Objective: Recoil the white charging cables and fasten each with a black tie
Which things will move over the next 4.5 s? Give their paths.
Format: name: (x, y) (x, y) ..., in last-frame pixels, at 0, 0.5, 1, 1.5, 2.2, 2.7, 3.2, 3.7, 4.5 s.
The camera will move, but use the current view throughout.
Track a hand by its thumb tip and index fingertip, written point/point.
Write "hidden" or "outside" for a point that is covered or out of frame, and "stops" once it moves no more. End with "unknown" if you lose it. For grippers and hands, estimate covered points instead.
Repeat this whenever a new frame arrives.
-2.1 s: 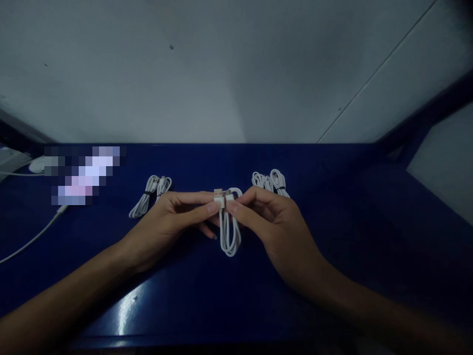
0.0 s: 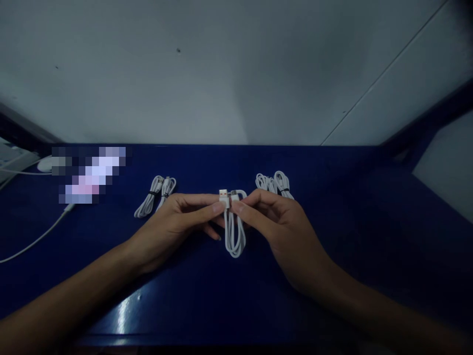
white charging cable: (234, 224) (233, 223) (233, 223) (233, 222) (232, 223) (227, 220) (227, 226) (222, 228) (229, 229)
left hand: (228, 206)/(240, 207) (225, 206)/(238, 205) (226, 206)/(239, 207) (226, 205)/(239, 208) (224, 206)/(238, 206) (219, 200)/(235, 200) (219, 203)/(234, 209) (224, 209)/(228, 209) (227, 217)/(225, 217)
right hand: (229, 200)/(236, 221) (229, 200)/(235, 220) (229, 201)/(233, 220) (226, 203)/(230, 217) (227, 200)/(233, 217) (230, 196)/(227, 217) (228, 206)/(226, 220) (223, 212)/(225, 231) (228, 212)/(237, 238)

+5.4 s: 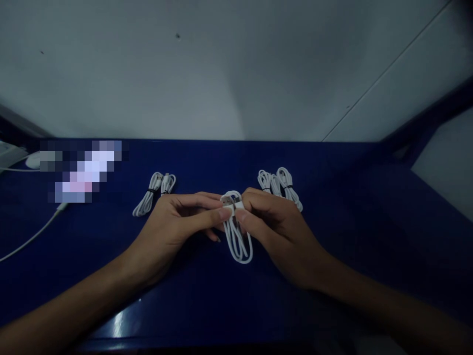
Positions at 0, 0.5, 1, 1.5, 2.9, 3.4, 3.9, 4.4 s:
right hand: (236, 212)/(244, 238) (239, 214)/(249, 237) (236, 215)/(259, 239) (237, 215)/(252, 238) (239, 214)/(247, 238) (238, 215)/(250, 241) (239, 215)/(253, 240) (238, 215)/(254, 241)

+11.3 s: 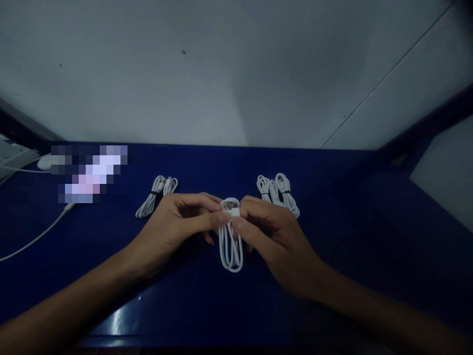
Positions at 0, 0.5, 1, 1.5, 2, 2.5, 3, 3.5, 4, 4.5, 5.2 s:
right hand: (232, 221)/(246, 248) (232, 214)/(239, 247) (231, 218)/(237, 246) (232, 218)/(242, 249) (232, 220)/(235, 248) (231, 219)/(234, 248) stops

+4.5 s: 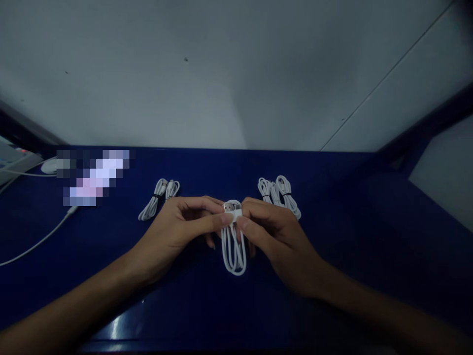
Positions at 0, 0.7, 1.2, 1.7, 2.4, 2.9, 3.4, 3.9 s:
white charging cable: (234, 237) (234, 237) (233, 220) (236, 208) (233, 205) (233, 209) (232, 213) (232, 216)
left hand: (233, 223)/(232, 227) (229, 219)/(231, 225) (230, 213)/(234, 202) (220, 194)/(224, 189) (224, 195)/(229, 193) (218, 196)/(228, 188) (213, 200)/(233, 196) (226, 205)/(238, 219)
right hand: (235, 221)/(239, 247) (234, 219)/(236, 246) (238, 206)/(240, 228) (255, 191)/(243, 201) (246, 194)/(234, 194) (243, 192)/(233, 204) (239, 195)/(227, 206) (233, 202)/(217, 218)

